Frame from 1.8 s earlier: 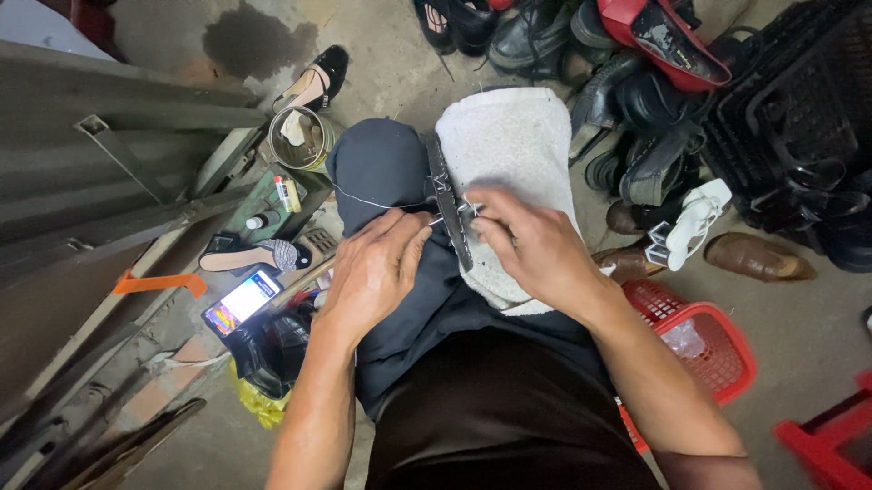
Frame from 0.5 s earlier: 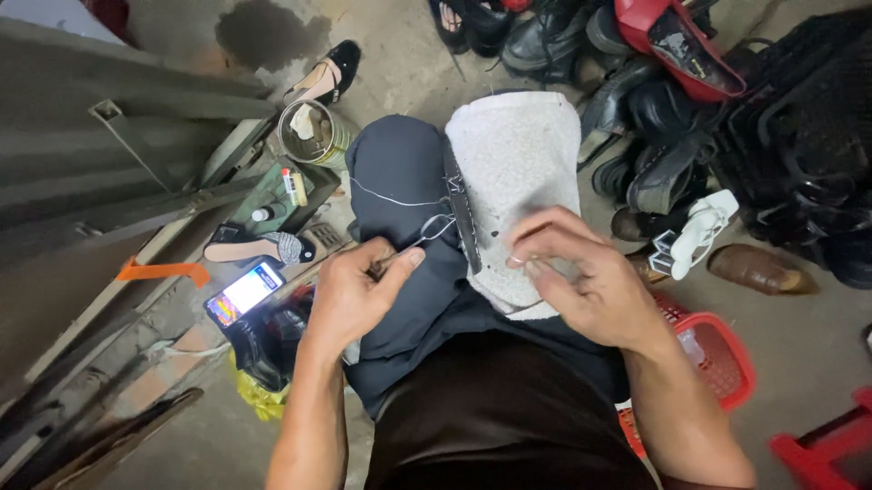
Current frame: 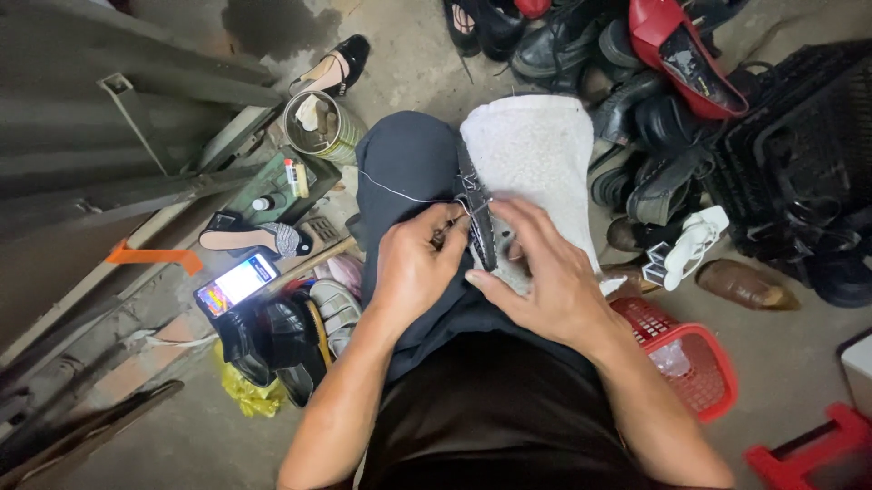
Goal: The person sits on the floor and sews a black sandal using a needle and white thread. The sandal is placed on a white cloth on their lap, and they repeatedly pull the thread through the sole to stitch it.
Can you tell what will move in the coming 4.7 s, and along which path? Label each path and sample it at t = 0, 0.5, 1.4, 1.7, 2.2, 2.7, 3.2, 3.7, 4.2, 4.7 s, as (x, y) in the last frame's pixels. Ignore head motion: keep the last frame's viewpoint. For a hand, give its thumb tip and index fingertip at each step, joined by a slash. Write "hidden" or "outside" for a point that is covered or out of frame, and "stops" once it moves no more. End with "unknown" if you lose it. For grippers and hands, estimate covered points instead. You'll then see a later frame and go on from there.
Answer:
black sandal with white stitching: (476, 207) (483, 205) (499, 195) (501, 196) (485, 202) (483, 207) (481, 203) (485, 200) stops
stitching awl needle: (441, 233) (459, 254) (462, 224) (377, 243) (268, 267) (434, 229) stops
white thread: (443, 203) (441, 197) (409, 196) (420, 215) (419, 227) (525, 195) (474, 208) (474, 212) (479, 205) (479, 201)
left hand: (463, 221)/(466, 217) (484, 240)/(465, 268) (488, 215)/(488, 210) (339, 230)/(335, 252) (281, 274)/(271, 263) (457, 221)/(459, 196) (450, 227)/(466, 214) (453, 224)/(467, 217) (458, 217)/(468, 212) (462, 219)/(468, 210)
right hand: (473, 278)/(493, 205) (491, 248)/(496, 215) (531, 226)/(527, 232) (534, 224)/(529, 233) (493, 250)/(502, 213) (600, 203)/(614, 170) (540, 222)/(537, 265) (486, 257)/(496, 195) (490, 248)/(512, 235) (510, 233)/(531, 243)

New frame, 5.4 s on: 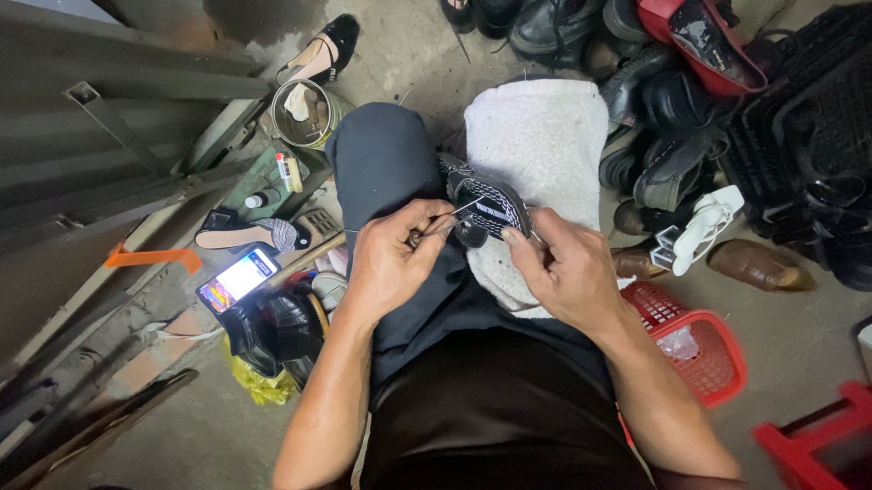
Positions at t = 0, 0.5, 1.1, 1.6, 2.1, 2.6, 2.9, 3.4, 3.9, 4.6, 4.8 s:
black sandal with white stitching: (484, 203) (478, 204) (489, 207) (524, 194) (521, 203) (525, 202) stops
stitching awl needle: (421, 234) (419, 236) (413, 239) (448, 237) (472, 256) (471, 251) (464, 251) (452, 253) hidden hidden hidden
white thread: (467, 206) (464, 205) (465, 214) (503, 207) (526, 220) (525, 209) (519, 210) (509, 212) (391, 235) stops
left hand: (446, 219)/(452, 209) (444, 220)/(450, 210) (437, 233)/(445, 214) (459, 243)/(477, 205) (486, 263)/(504, 233) (481, 255)/(503, 225) (471, 259)/(489, 234) (460, 256)/(482, 234) (503, 254)/(523, 229) (508, 250)/(531, 229) (507, 248)/(530, 227)
right hand: (511, 232)/(534, 251) (500, 240)/(516, 233) (531, 242)/(535, 227) (587, 222)/(593, 207) (568, 236)/(568, 251) (564, 221)/(575, 270) (564, 222)/(575, 273) (561, 221)/(569, 271) (564, 218)/(574, 272) (565, 208)/(574, 263) (570, 217)/(577, 273)

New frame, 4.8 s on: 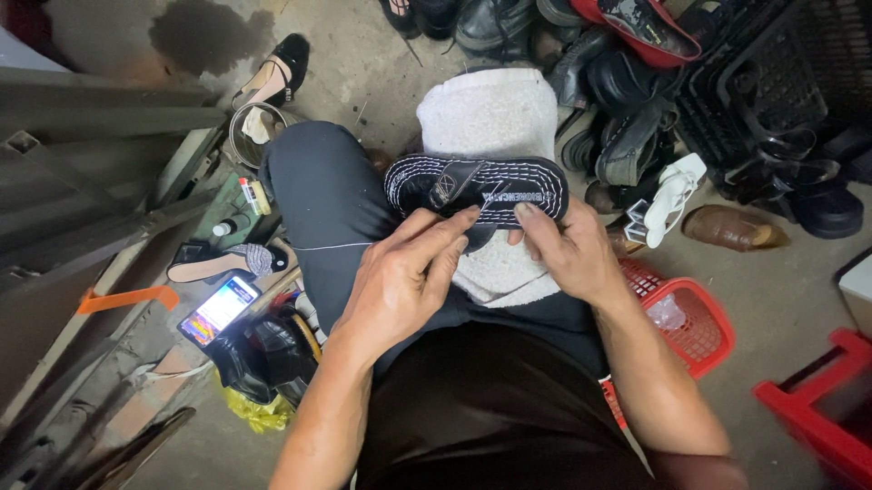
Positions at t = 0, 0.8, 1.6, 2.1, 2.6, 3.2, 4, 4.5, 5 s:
black sandal with white stitching: (476, 192) (442, 213) (426, 220) (423, 224) (425, 244) (420, 240) (430, 233) (450, 223) (451, 224)
stitching awl needle: hidden (435, 234) (406, 236) (411, 238) (384, 254) (354, 272) (394, 266) (373, 273) (418, 275)
white thread: (338, 246) hidden (441, 228) (438, 228) (444, 261) (391, 254) (420, 253) (418, 246) (439, 259)
left hand: (458, 241)/(478, 217) (404, 246)/(439, 227) (392, 248)/(411, 236) (409, 246)/(410, 250) (427, 271)/(410, 264) (386, 262)/(359, 281) (421, 251)/(413, 239) (397, 259)/(398, 245) (447, 261)/(425, 289)
right hand: (518, 203)/(535, 257) (446, 250)/(465, 229) (458, 256)/(444, 251) (453, 233)/(435, 214) (473, 270)/(442, 237) (489, 278)/(467, 286) (448, 280)/(439, 221) (470, 253)/(467, 197) (465, 259)/(460, 210)

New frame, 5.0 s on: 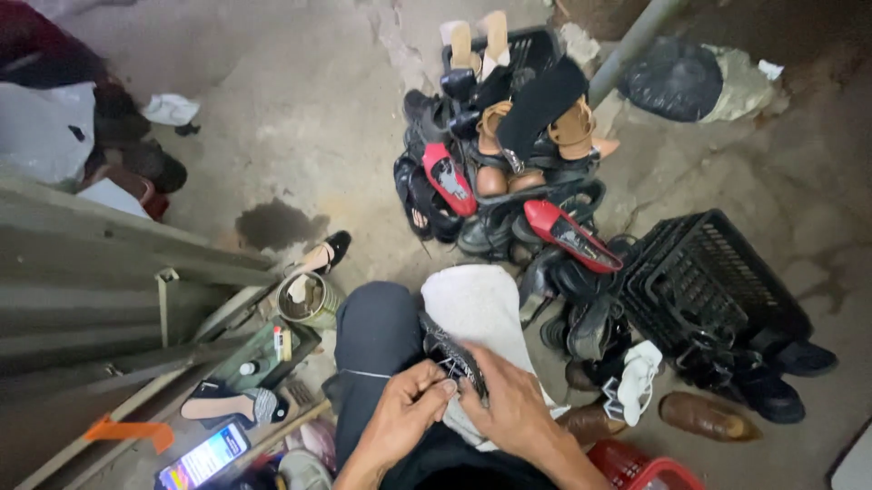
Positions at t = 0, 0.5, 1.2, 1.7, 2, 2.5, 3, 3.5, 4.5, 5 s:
black sandal with white stitching: (454, 357) (450, 351) (453, 344) (433, 359) (437, 354) (438, 354) (448, 348) (460, 334) (463, 334) (453, 339)
stitching awl needle: (428, 391) (427, 381) (420, 378) (414, 377) (412, 376) (417, 368) (424, 360) (431, 350) hidden hidden
white thread: (447, 373) (447, 369) (416, 364) (385, 391) (412, 382) (462, 366) (373, 382) (372, 368) (395, 359) (395, 359)
left hand: (451, 381)/(432, 403) (437, 377)/(423, 396) (363, 399)/(374, 397) (271, 398)/(262, 396) (423, 379)/(416, 346) (432, 394)/(440, 375) (445, 393)/(454, 366) (435, 377)/(447, 351) (459, 379)/(477, 342) (441, 372)/(465, 363)
right hand: (464, 382)/(462, 344) (459, 377)/(461, 351) (458, 370)/(461, 341) (537, 328)/(537, 322) (467, 363)/(460, 321) (458, 391)/(456, 355) (450, 408)/(489, 400) (496, 349)/(496, 353) (502, 347)/(501, 353) (471, 370)/(483, 370)

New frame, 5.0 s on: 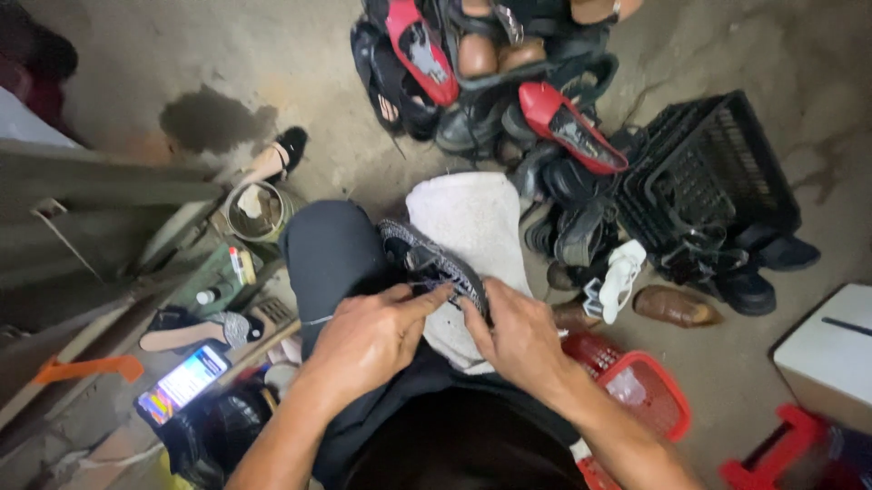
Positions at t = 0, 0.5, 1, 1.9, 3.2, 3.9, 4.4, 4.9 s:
black sandal with white stitching: (436, 268) (413, 272) (404, 294) (435, 404) (362, 297) (371, 252) stops
stitching awl needle: hidden (404, 297) (396, 312) (421, 400) hidden (327, 279) (338, 283) (329, 293)
white thread: (322, 320) (364, 318) (408, 315) (303, 432) hidden (348, 270) (362, 264) (365, 266)
left hand: (423, 312)/(450, 299) (391, 314)/(399, 299) (389, 321)/(394, 311) (418, 415)/(421, 399) (348, 303)/(345, 312) (362, 268)/(325, 293) (362, 278)/(351, 249) (334, 285)/(344, 302)
right hand: (458, 303)/(471, 302) (513, 271)/(514, 265) (459, 350)/(456, 356) (462, 411)/(449, 387) (400, 308)/(383, 278) (399, 267)/(385, 236) unknown

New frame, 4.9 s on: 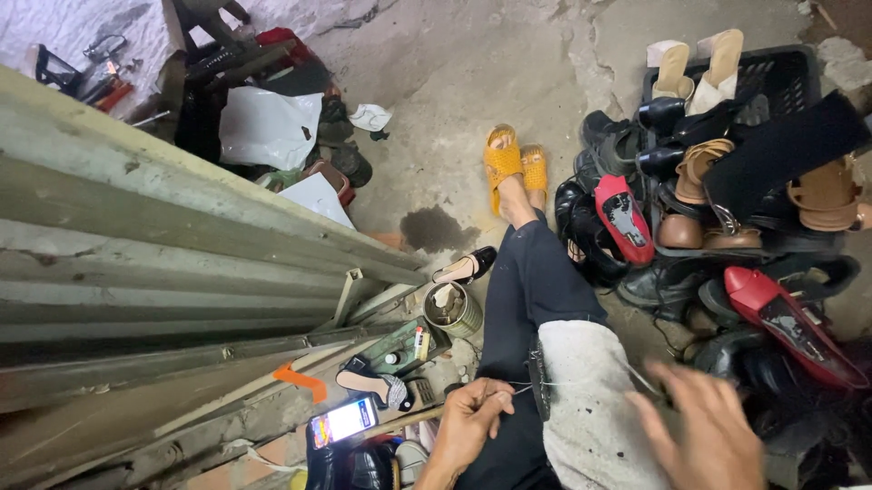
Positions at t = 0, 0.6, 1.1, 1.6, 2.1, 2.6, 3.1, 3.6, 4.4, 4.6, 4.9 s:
stitching awl needle: (499, 396) (513, 400) (524, 403) (458, 403) (492, 395) (499, 391) (486, 389) (515, 384) (483, 414) (485, 418) (486, 404)
white thread: (534, 385) (519, 388) (508, 381) (502, 385) (517, 386) (516, 385) (507, 382) (570, 378) (513, 393) (515, 402) (516, 392)
left hand: (505, 391)/(509, 410) (519, 405)/(516, 421) (520, 414)/(497, 443) (479, 394)/(471, 401) (492, 398)/(506, 400) (502, 400)/(504, 377) (487, 396)/(486, 378) (523, 388)/(527, 370) (500, 421)/(501, 414) (507, 422)/(505, 422) (492, 411)/(496, 408)
right hand: outside/(637, 453) (545, 413)/(556, 370) (543, 397)/(558, 402) (542, 426)/(550, 411) (641, 411)/(635, 386) (580, 430)/(570, 431) (555, 413)/(554, 372) (635, 396)/(624, 394) (564, 398)/(562, 393) (558, 402)/(555, 398) (587, 401)/(582, 387)

